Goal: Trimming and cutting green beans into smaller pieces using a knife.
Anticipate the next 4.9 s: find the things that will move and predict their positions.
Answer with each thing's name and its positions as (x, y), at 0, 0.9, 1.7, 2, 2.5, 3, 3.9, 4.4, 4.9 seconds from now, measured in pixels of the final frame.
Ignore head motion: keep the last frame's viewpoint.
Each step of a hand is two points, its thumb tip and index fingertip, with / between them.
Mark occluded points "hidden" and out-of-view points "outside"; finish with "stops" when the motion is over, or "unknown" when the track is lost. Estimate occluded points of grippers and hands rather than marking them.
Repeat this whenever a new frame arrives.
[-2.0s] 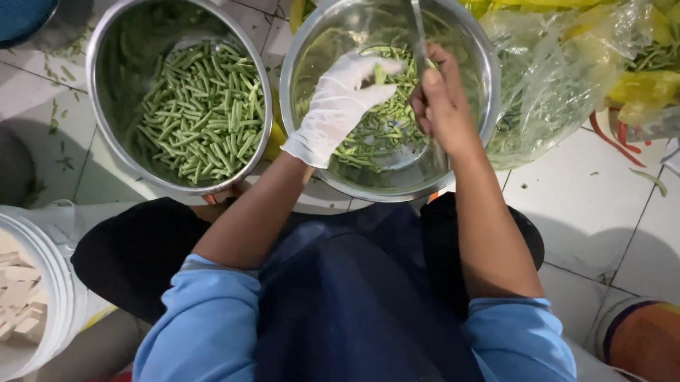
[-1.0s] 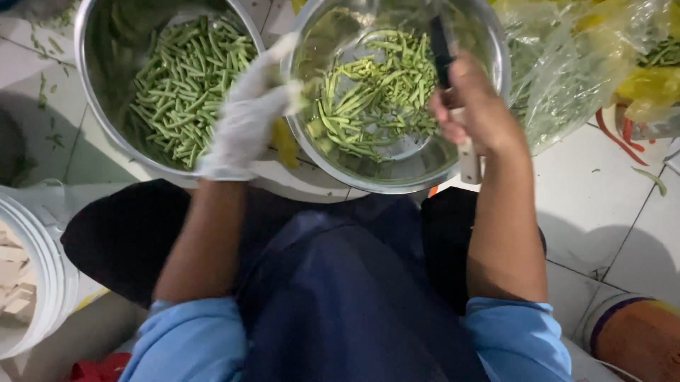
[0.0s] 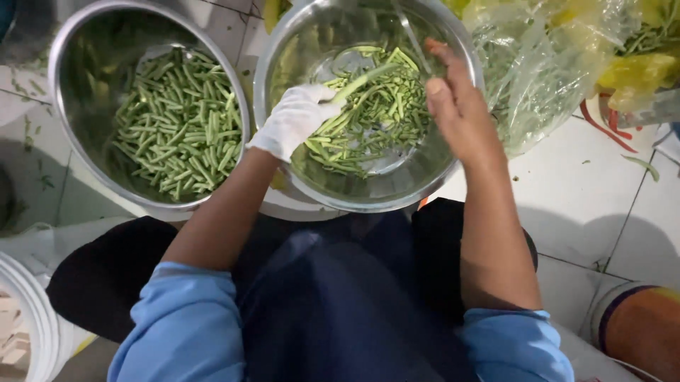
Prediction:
kitchen knife with pale handle: (427, 70) (433, 71) (415, 63) (393, 59) (406, 78) (362, 83) (191, 116) (533, 75) (446, 70)
long pale green bean: (359, 82) (378, 104) (308, 54) (319, 67) (361, 78) (290, 87) hidden hidden hidden
left hand: (342, 106)/(343, 108) (376, 142)/(381, 129) (366, 68)/(359, 64) (376, 77)/(368, 68) (381, 109)/(373, 88) (284, 124)/(284, 109) (202, 135)/(165, 100) (405, 73)/(410, 66) (399, 71)/(404, 68)
right hand: (431, 80)/(428, 47) (457, 57)/(412, 76) (427, 88)/(406, 74) (400, 85)/(375, 91) (407, 91)/(415, 73) (362, 99)/(368, 59) (166, 98)/(170, 93) (574, 52)/(498, 46) (450, 74)/(447, 41)

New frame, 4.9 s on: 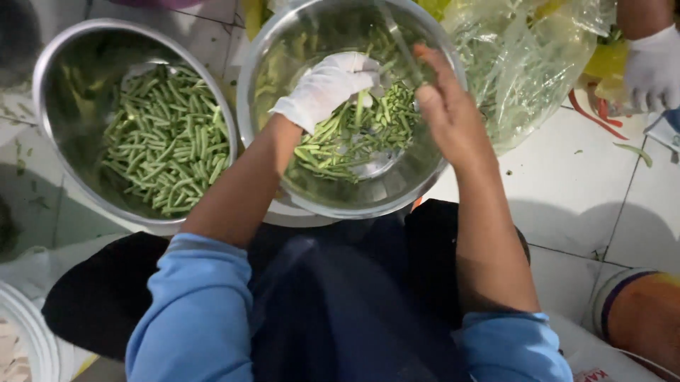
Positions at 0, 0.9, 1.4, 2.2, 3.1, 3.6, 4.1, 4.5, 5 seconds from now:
kitchen knife with pale handle: (420, 80) (370, 91) (395, 89) (377, 89) (341, 137) (341, 127) (378, 93) (352, 93) (377, 91)
green bean: (360, 106) (337, 92) (332, 105) hidden hidden hidden hidden hidden hidden
green bean: hidden hidden hidden hidden (307, 150) (326, 164) (328, 97) (320, 114) hidden
left hand: (378, 79)/(384, 75) (349, 100)/(343, 85) (314, 138)/(339, 68) (319, 134)/(331, 128) (323, 127)/(328, 120) (344, 145)/(344, 136) (346, 107)/(335, 77) (340, 117)/(331, 100) (198, 142)/(191, 114)
right hand: (422, 85)/(419, 50) (381, 110)/(358, 74) (407, 86)/(385, 81) (371, 99)/(386, 68) (341, 146)/(331, 104) (344, 149)/(351, 116) (396, 101)/(369, 76) (369, 114)/(350, 98) (369, 95)/(389, 66)

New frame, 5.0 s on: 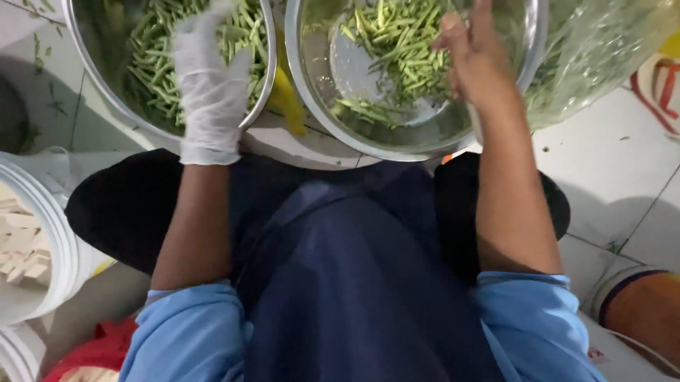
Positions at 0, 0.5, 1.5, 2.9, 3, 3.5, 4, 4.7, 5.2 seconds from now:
kitchen knife with pale handle: (454, 16) (475, 18) (495, 12) (425, 26) (449, 24) (424, 24) (421, 23) (454, 15) (452, 26)
green bean: hidden hidden (411, 51) (387, 16) (398, 15) (390, 17) (391, 16) (419, 45) (381, 33)
left hand: (249, 45)/(249, 6) (389, 97)/(389, 93) (416, 56)/(427, 41) (404, 23)/(399, 0) (407, 23)/outside (404, 23)/outside (389, 22)/outside (427, 50)/(429, 20) (365, 22)/(380, 6)
right hand: (448, 16)/outside (485, 19)/(470, 5) (503, 20)/(478, 17) (444, 31)/(418, 11) (464, 13)/(425, 21) (441, 28)/outside (432, 44)/outside (469, 12)/(437, 38) (475, 7)/(433, 42)

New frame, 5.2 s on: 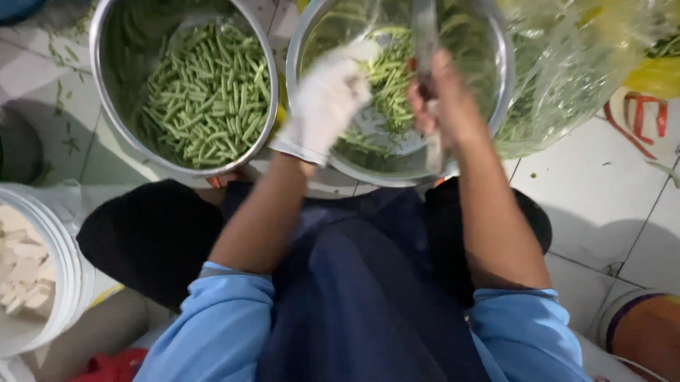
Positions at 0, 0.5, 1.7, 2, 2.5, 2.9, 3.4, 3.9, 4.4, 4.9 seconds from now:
kitchen knife with pale handle: (427, 62) (450, 61) (441, 56) (429, 53) (404, 46) (436, 50) (465, 41) (469, 41) (485, 43) (406, 80)
green bean: hidden hidden (384, 50) (384, 47) (376, 64) hidden hidden hidden hidden hidden
left hand: (352, 59)/(365, 46) (357, 137)/(362, 139) (384, 52)/(377, 43) (387, 53)/(377, 37) (369, 65)/(375, 37) (259, 78)/(230, 36) (418, 149)/(429, 106) (358, 67)/(352, 57) (407, 105)/(411, 100) (400, 86)/(402, 96)
right hand: (445, 45)/(412, 75) (435, 54)/(435, 64) (455, 50)/(420, 39) (439, 54)/(417, 33) (415, 56)/(399, 73) (439, 54)/(446, 30) (466, 40)/(472, 18) (472, 43)/(477, 20) (488, 50)/(489, 26) (412, 90)/(409, 67)

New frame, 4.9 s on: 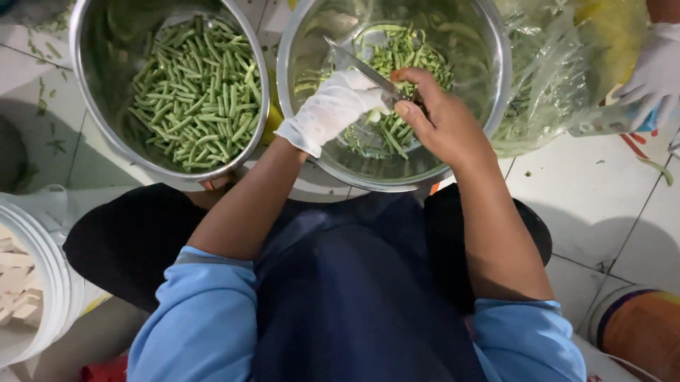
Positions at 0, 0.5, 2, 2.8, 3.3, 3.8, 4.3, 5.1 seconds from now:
kitchen knife with pale handle: (393, 90) (434, 62) (414, 67) (419, 65) (483, 43) (464, 41) (414, 63) (415, 38)
green bean: (377, 111) (401, 83) (406, 92) (358, 80) hidden hidden hidden hidden
green bean: hidden hidden hidden hidden hidden hidden (396, 73) (386, 61)
left hand: (388, 95)/(391, 105) (396, 95)/(399, 71) (401, 100)/(407, 87) (370, 86)/(370, 70) (357, 36)/(368, 25) (386, 49)/(399, 39) (387, 78)/(393, 67) (391, 75)/(389, 57)
right hand: (399, 101)/(397, 76) (438, 69)/(436, 64) (423, 82)/(413, 88) (430, 60)/(410, 66) (476, 41)/(480, 16) (470, 56)/(457, 34) (417, 70)/(416, 64) (420, 51)/(410, 60)

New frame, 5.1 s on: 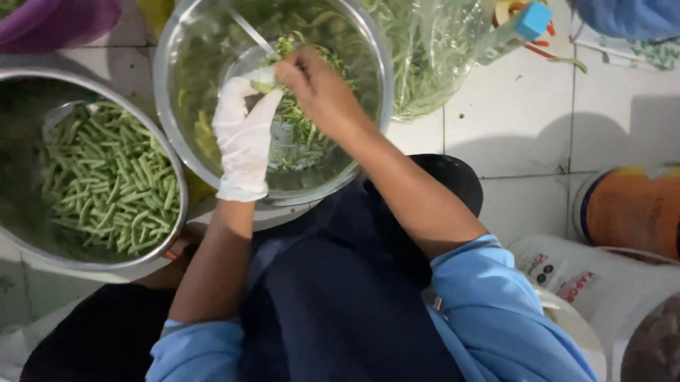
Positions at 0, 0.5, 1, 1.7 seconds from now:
kitchen knife with pale handle: (276, 55) (261, 75) (289, 69) (316, 39)
green bean: (262, 86) (249, 101) (309, 105) hidden
left hand: (274, 96)/(263, 81) (261, 100)/(241, 87) (310, 104)/(314, 84) (182, 145)/(166, 127)
right hand: (283, 67)/(287, 75) (275, 93)/(268, 70) (287, 101)/(292, 104) (333, 41)/(309, 30)

